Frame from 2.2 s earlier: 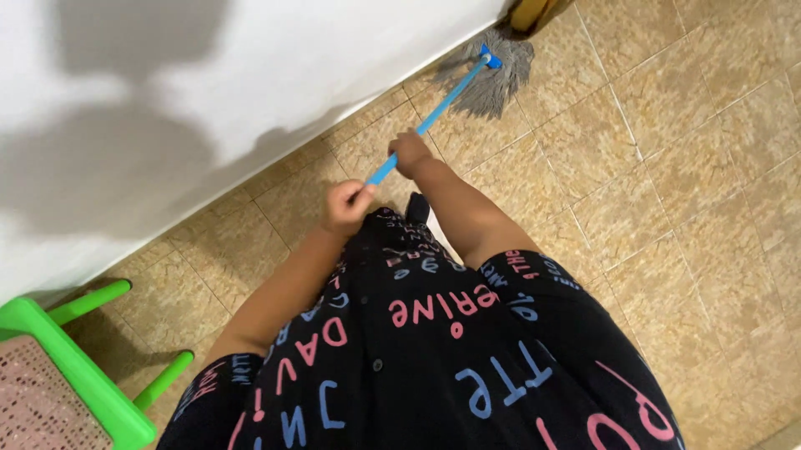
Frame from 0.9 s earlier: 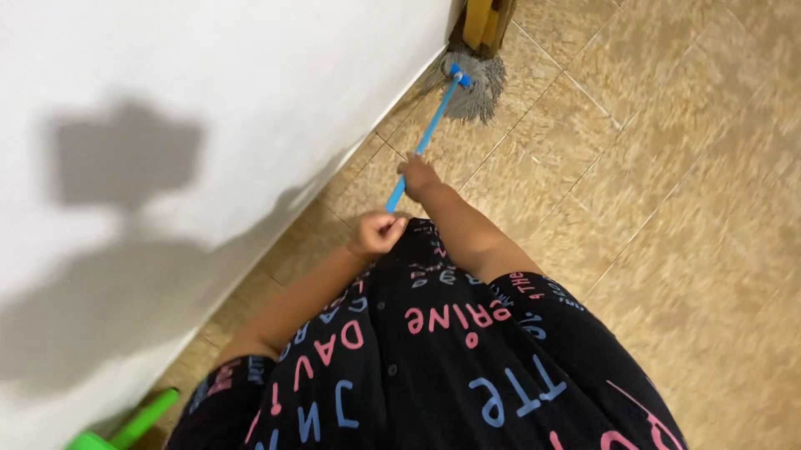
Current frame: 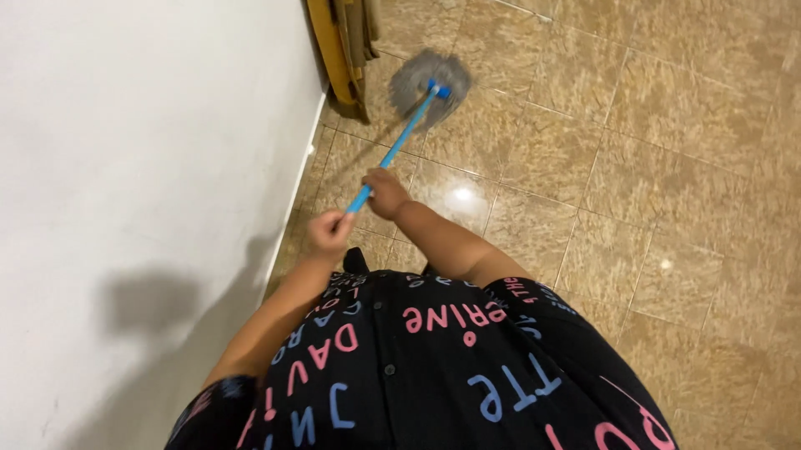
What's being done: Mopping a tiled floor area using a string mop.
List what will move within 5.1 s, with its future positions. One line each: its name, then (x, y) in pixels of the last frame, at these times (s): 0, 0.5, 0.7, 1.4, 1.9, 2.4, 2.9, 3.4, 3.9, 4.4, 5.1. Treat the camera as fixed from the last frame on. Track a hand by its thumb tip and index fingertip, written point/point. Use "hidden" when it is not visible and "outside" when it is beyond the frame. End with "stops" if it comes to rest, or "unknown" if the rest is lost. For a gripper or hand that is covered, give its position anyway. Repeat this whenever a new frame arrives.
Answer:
blue-handled grey string mop: (408, 129) (438, 176) (439, 212) (532, 154) (523, 216) (562, 143) (499, 169) (571, 123) (545, 164) (554, 177) (552, 202)
left hand: (352, 216)/(350, 224) (368, 263)/(365, 272) (349, 275)/(348, 288) (485, 209)/(472, 220) (457, 246)/(451, 260) (521, 212)/(505, 215) (434, 207)/(421, 214) (539, 182)/(523, 184) (504, 227)/(517, 214) (523, 238)/(515, 223) (501, 310)/(548, 307)
right hand: (367, 196)/(363, 184) (380, 245)/(380, 241) (372, 272)/(378, 262) (463, 200)/(468, 195) (445, 248)/(449, 239) (488, 194)/(495, 176) (421, 206)/(422, 201) (498, 178)/(515, 163) (479, 222)/(485, 206) (526, 226)/(524, 228) (561, 364)/(556, 318)

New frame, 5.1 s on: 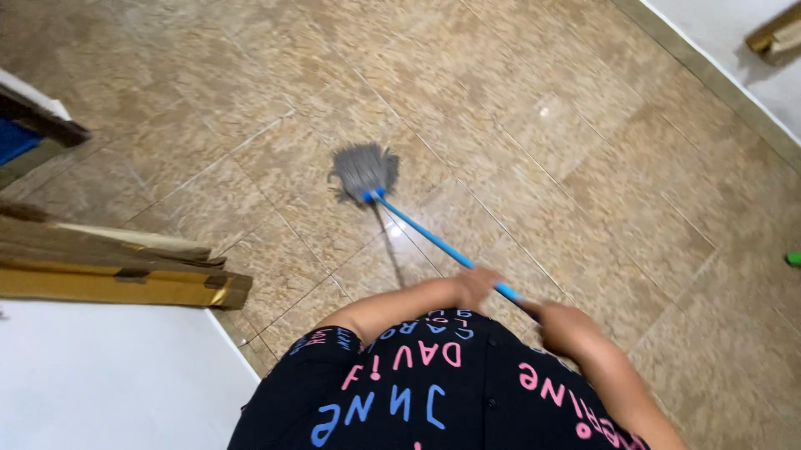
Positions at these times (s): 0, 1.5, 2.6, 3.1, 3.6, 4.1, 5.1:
blue-handled grey string mop: (421, 230) (434, 235) (393, 229) (329, 218) (398, 241) (308, 218) (326, 205)
left hand: (487, 321)/(507, 279) (510, 271)/(510, 239) (476, 260)/(482, 236) (438, 251)/(430, 244) (505, 273)/(502, 268) (408, 253)/(400, 246) (407, 241)/(402, 241)
right hand: (550, 328)/(512, 300) (551, 260)/(551, 260) (515, 255)/(502, 243) (456, 256)/(452, 244) (535, 268)/(522, 252) (435, 259)/(427, 243) (429, 250)/(422, 239)

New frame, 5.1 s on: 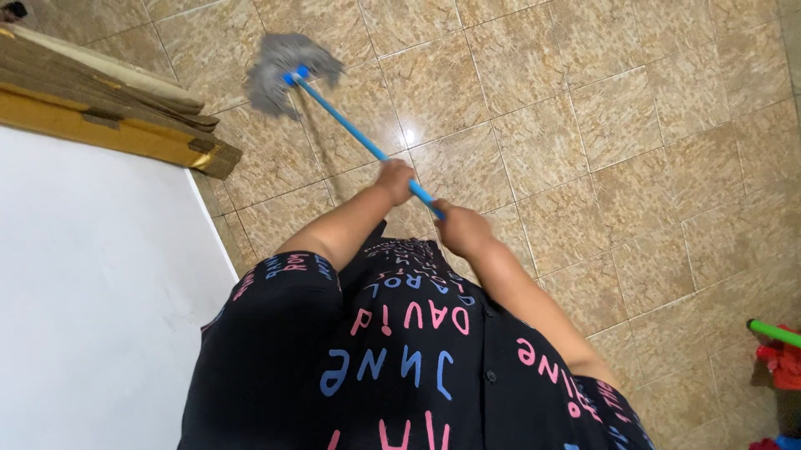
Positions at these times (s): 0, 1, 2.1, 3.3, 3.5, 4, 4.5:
blue-handled grey string mop: (343, 121) (463, 164) (544, 204) (552, 198) (520, 147) (505, 110) (516, 106)
left hand: (415, 189)/(410, 186) (487, 249)/(484, 243) (598, 296)/(612, 287) (587, 267)/(597, 248) (546, 225)/(554, 196) (546, 212)/(574, 190) (562, 187)/(581, 180)
right hand: (436, 223)/(433, 206) (524, 294)/(522, 273) (660, 329)/(656, 311) (649, 297)/(641, 279) (590, 235)/(578, 223) (615, 230)/(599, 204) (635, 205)/(627, 187)

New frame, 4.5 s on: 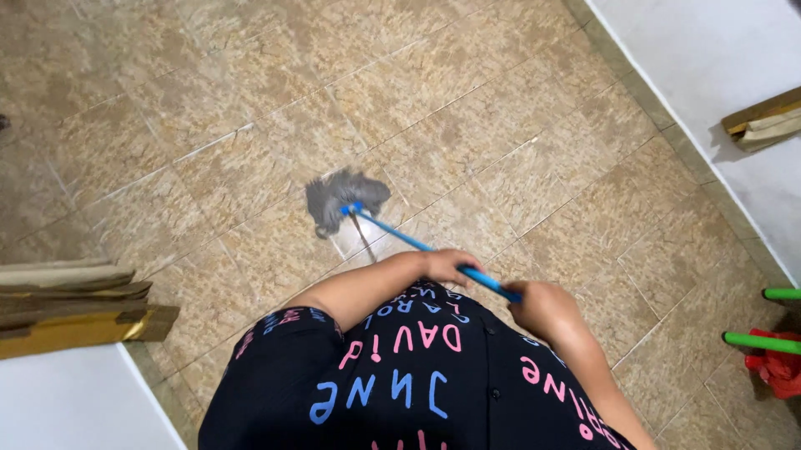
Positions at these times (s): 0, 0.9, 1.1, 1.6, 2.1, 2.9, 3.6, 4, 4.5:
blue-handled grey string mop: (398, 234) (382, 244) (373, 240) (282, 191) (459, 240) (483, 175) (557, 242) (487, 182) (518, 259)
left hand: (467, 287)/(482, 276) (475, 302)/(480, 286) (462, 280)/(460, 279) (364, 232)/(362, 227) (538, 314)/(527, 308) (528, 267)/(520, 232) (624, 328)/(631, 305) (509, 260)/(518, 232) (582, 326)/(593, 316)
right hand: (512, 306)/(503, 289) (529, 313)/(513, 292) (498, 294)/(492, 274) (405, 245)/(387, 236) (621, 328)/(600, 303) (558, 260)/(547, 248) (693, 330)/(681, 316) (558, 268)/(544, 255) (685, 353)/(665, 327)

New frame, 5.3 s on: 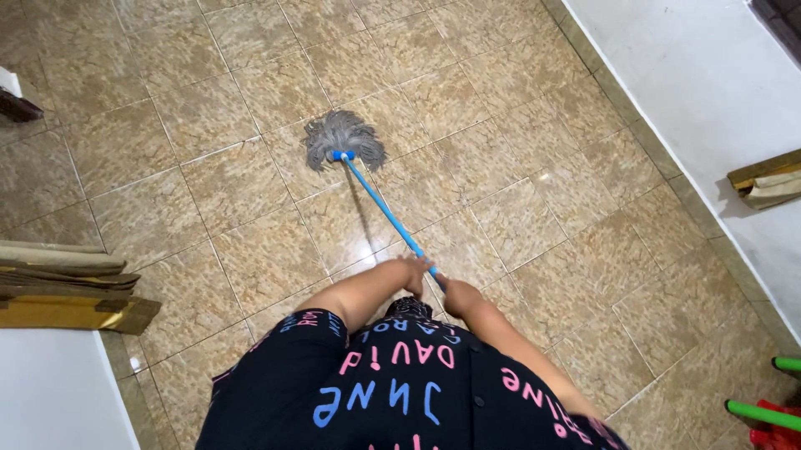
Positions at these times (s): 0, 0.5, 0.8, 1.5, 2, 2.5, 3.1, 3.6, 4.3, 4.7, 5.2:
blue-handled grey string mop: (376, 199) (407, 270) (379, 225) (393, 258) (349, 230) (360, 218) (485, 273) (453, 190) (525, 208) (465, 121) (481, 166)
left hand: (418, 303)/(435, 263) (488, 347)/(496, 338) (444, 288)/(443, 283) (467, 342)/(501, 306) (415, 282)/(416, 265) (436, 300)/(426, 252) (539, 351)/(543, 347) (501, 283)/(499, 247) (592, 291)/(597, 286) (479, 185)/(491, 179) (543, 250)/(565, 227)
right hand: (453, 297)/(435, 274) (529, 376)/(512, 340) (471, 307)/(451, 286) (536, 356)/(515, 321) (440, 291)/(435, 274) (476, 301)/(466, 280) (619, 380)/(612, 358) (534, 292)/(525, 271) (638, 287)/(636, 274) (506, 188)/(503, 177) (606, 228)/(599, 216)

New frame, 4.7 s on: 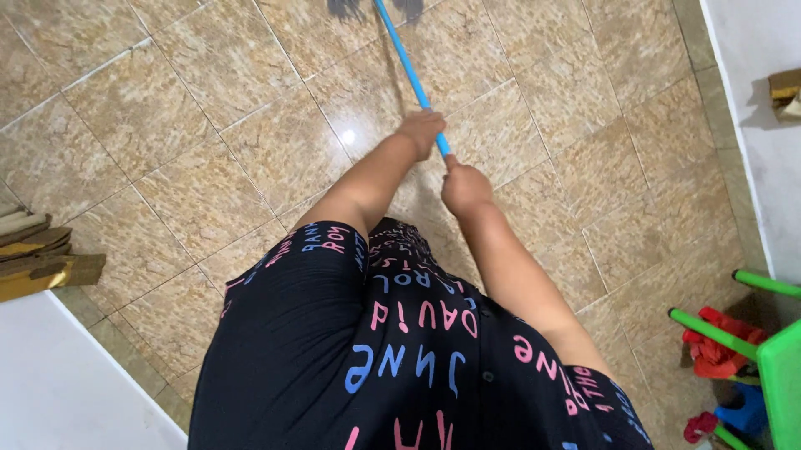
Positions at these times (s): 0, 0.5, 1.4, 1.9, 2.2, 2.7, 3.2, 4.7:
blue-handled grey string mop: (404, 60) (419, 145) (315, 46) (399, 161) (367, 123) (356, 87) (517, 195) (595, 175)
left hand: (429, 145)/(446, 135) (487, 254)/(519, 224) (400, 172)/(410, 114) (493, 235)/(499, 221) (456, 177)/(459, 173) (453, 185)/(431, 124) (574, 289)/(578, 281) (607, 276)/(626, 252)
right hand: (449, 177)/(448, 157) (546, 279)/(545, 253) (430, 164)/(418, 147) (552, 274)/(544, 246) (486, 215)/(483, 193) (501, 191)/(473, 168) (674, 357)/(669, 331) (683, 307)/(678, 287)

